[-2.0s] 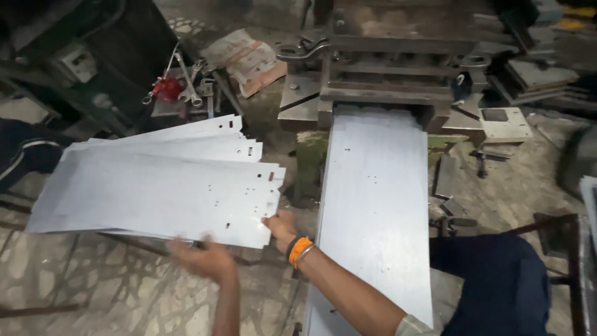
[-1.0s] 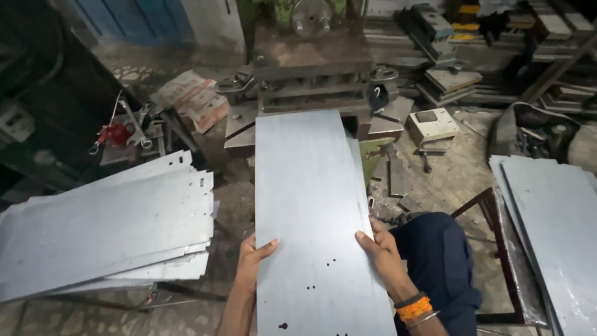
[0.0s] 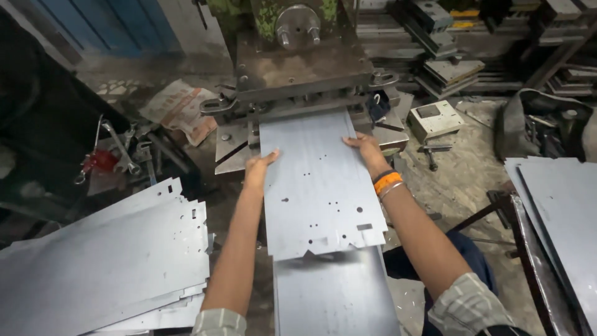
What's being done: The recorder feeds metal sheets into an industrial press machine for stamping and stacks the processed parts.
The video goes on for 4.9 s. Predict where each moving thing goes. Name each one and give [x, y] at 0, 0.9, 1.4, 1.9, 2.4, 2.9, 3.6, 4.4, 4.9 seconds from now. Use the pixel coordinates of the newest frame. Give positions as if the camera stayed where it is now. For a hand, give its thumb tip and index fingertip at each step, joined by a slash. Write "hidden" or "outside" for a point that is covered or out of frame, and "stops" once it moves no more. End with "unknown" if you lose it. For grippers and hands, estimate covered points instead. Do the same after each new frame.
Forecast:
punched grey metal sheet: [312, 154] [315, 156] [315, 153] [313, 157] [324, 240] [322, 271] [320, 295] stops
punched grey metal sheet: hidden [79, 274] [79, 274] [79, 274] [79, 274] [79, 274] [79, 274] [136, 287] [267, 269]
left hand: [276, 156]/[268, 156] [284, 153]/[276, 151] [284, 152]/[274, 154] [281, 153]/[272, 154] [285, 275]/[275, 257] [282, 315]/[276, 302] [140, 267]/[111, 260] outside/[112, 333] outside/[199, 329]
right hand: [343, 141]/[343, 135] [345, 138]/[350, 137] [346, 138]/[350, 141] [342, 139]/[346, 141] [366, 263]/[370, 243] [362, 300]/[367, 276] [218, 290]/[215, 275] [199, 334]/[202, 324] [334, 302]/[321, 288]

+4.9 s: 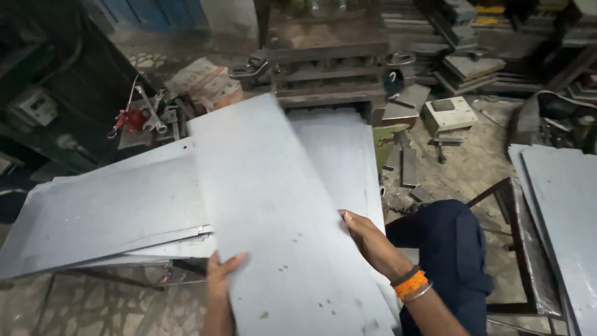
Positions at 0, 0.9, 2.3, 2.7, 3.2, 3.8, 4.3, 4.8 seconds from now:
punched grey metal sheet: [285, 224] [338, 161] [335, 116] [334, 114] [332, 114] [335, 216] [330, 237] [353, 185]
left hand: [238, 262]/[232, 246] [295, 177]/[296, 170] [303, 123]/[298, 119] [304, 120]/[298, 117] [301, 123]/[294, 117] [298, 241]/[297, 226] [297, 242]/[291, 230] [188, 204]/[164, 200]
right hand: [352, 219]/[340, 216] [378, 157]/[383, 155] [372, 116]/[374, 112] [367, 114]/[371, 109] [366, 115]/[371, 110] [379, 226]/[380, 207] [374, 223]/[375, 217] [283, 211]/[281, 198]

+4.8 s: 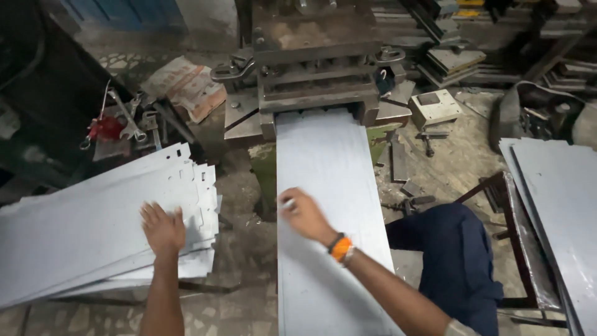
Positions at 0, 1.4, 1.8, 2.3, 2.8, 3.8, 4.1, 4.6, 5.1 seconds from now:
punched grey metal sheet: [98, 229] [290, 229] [347, 197] [323, 138] [326, 118] stops
left hand: [181, 209]/[155, 206] [254, 261]/[245, 244] [313, 217]/[308, 206] [288, 142]/[281, 137] [294, 123]/[288, 120] stops
right hand: [284, 212]/[281, 199] [368, 235]/[357, 226] [390, 217]/[384, 205] [364, 123]/[364, 120] [355, 104]/[356, 101] [360, 108]/[360, 105] [361, 107]/[361, 104] stops

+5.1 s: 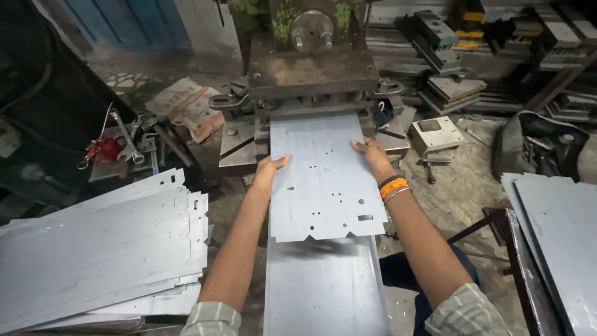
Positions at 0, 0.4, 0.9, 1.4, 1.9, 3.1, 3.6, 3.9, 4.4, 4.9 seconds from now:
punched grey metal sheet: [321, 154] [323, 153] [322, 220] [326, 278] [322, 282] stops
punched grey metal sheet: hidden hidden hidden hidden [54, 311] [101, 285] [272, 286] [321, 274] [321, 239] [315, 170]
left hand: [289, 159]/[282, 154] [289, 159]/[283, 153] [284, 258]/[273, 238] outside/[287, 313] [249, 306]/[221, 282] [100, 309]/[108, 302] [249, 322]/[242, 298] [283, 288]/[285, 269] [280, 254]/[281, 244] [279, 167]/[272, 159]
right hand: [354, 143]/[355, 138] [355, 143]/[357, 137] [368, 243]/[368, 222] [373, 312]/[377, 281] [346, 288]/[352, 262] [217, 271]/[207, 299] [334, 286]/[339, 256] [373, 272]/[373, 247] [374, 251]/[369, 242] [353, 169]/[356, 158]

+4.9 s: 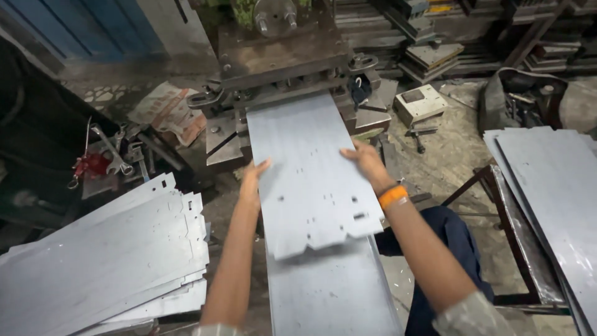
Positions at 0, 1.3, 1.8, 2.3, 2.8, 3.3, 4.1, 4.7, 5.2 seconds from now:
punched grey metal sheet: [303, 159] [306, 136] [308, 136] [305, 142] [320, 229] [314, 251] [305, 240] stops
left hand: [269, 161]/[262, 154] [275, 140]/[269, 137] [274, 138]/[268, 135] [271, 143]/[265, 139] [287, 280]/[272, 251] [270, 302]/[253, 270] [204, 255]/[180, 247] [199, 251]/[186, 236] [234, 220]/[222, 204]
right hand: [340, 152]/[343, 141] [340, 128]/[342, 120] [343, 129]/[347, 121] [340, 131]/[348, 118] [372, 274]/[378, 235] [365, 287]/[367, 253] [216, 258]/[224, 248] [219, 252]/[225, 242] [281, 201]/[284, 183]

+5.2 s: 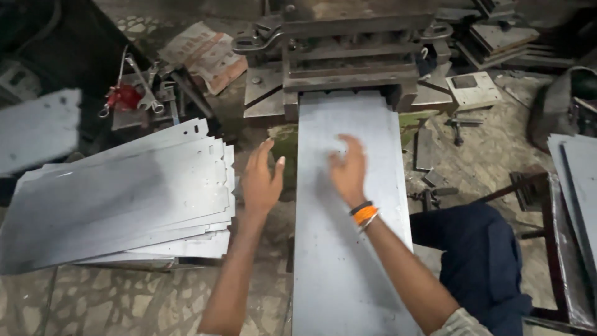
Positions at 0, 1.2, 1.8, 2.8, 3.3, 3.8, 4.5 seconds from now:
punched grey metal sheet: hidden [107, 199] [138, 206] [362, 198] [372, 162] [354, 99] [358, 94]
left hand: [283, 161]/[273, 143] [221, 183]/[194, 173] [137, 245]/[159, 237] [325, 214]/[318, 204] [329, 171]/[324, 164] [320, 110]/[313, 104] [323, 103]/[318, 102]
right hand: [331, 152]/[337, 134] [242, 181]/[255, 173] [242, 209]/[246, 208] [419, 213]/[415, 194] [420, 178]/[422, 168] [394, 93]/[396, 89] [400, 86]/[402, 85]

